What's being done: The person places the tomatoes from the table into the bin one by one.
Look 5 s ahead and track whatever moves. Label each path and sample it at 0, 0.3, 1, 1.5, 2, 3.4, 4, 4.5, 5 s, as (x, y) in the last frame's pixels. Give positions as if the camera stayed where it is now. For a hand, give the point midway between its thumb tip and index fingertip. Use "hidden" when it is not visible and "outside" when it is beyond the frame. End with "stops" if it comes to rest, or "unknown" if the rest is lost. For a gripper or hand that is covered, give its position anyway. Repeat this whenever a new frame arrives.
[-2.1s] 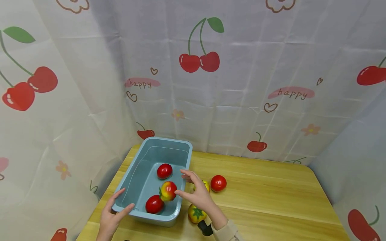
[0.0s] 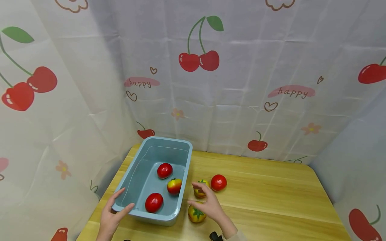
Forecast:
yellow-red tomato with green stem: (197, 214) (197, 214) (197, 214) (198, 212) (198, 211) (201, 197) (199, 190) (197, 185) (194, 182)
right hand: (192, 192) (192, 194) (194, 201) (195, 207) (196, 210) (199, 194) (198, 188) (196, 183) (194, 180)

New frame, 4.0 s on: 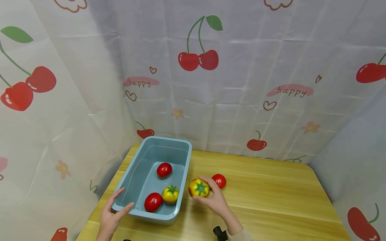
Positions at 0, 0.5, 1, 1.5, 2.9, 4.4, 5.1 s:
yellow-red tomato with green stem: (199, 189) (196, 184) (194, 181) (188, 180) (174, 184) (161, 209) (161, 209)
right hand: (198, 187) (195, 182) (193, 179) (187, 178) (173, 182) (190, 178) (196, 179)

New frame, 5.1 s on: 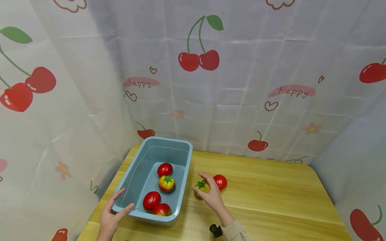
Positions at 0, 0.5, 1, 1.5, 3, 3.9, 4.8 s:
yellow-red tomato with green stem: (202, 187) (202, 187) (201, 189) (199, 191) (199, 177) (190, 175) (179, 179)
right hand: (197, 181) (199, 181) (198, 185) (197, 189) (196, 175) (188, 174) (176, 178)

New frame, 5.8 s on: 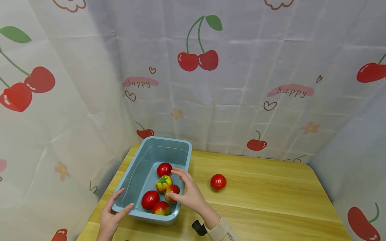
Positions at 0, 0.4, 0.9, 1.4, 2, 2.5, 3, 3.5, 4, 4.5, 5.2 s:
right hand: (170, 182) (177, 178) (184, 175) (194, 168) (205, 164) (209, 164) (213, 165) (214, 167) (213, 171) stops

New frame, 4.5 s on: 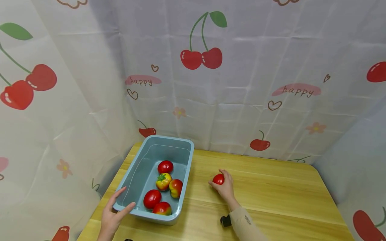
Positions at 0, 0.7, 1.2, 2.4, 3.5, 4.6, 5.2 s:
red tomato: (219, 179) (218, 178) (217, 173) (208, 165) (192, 167) (177, 176) (171, 197)
right hand: (216, 176) (216, 174) (215, 169) (204, 161) (188, 163) (171, 173) (171, 174)

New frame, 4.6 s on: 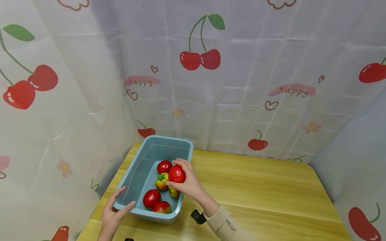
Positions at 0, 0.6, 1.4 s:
red tomato: (177, 175) (171, 195) (171, 195)

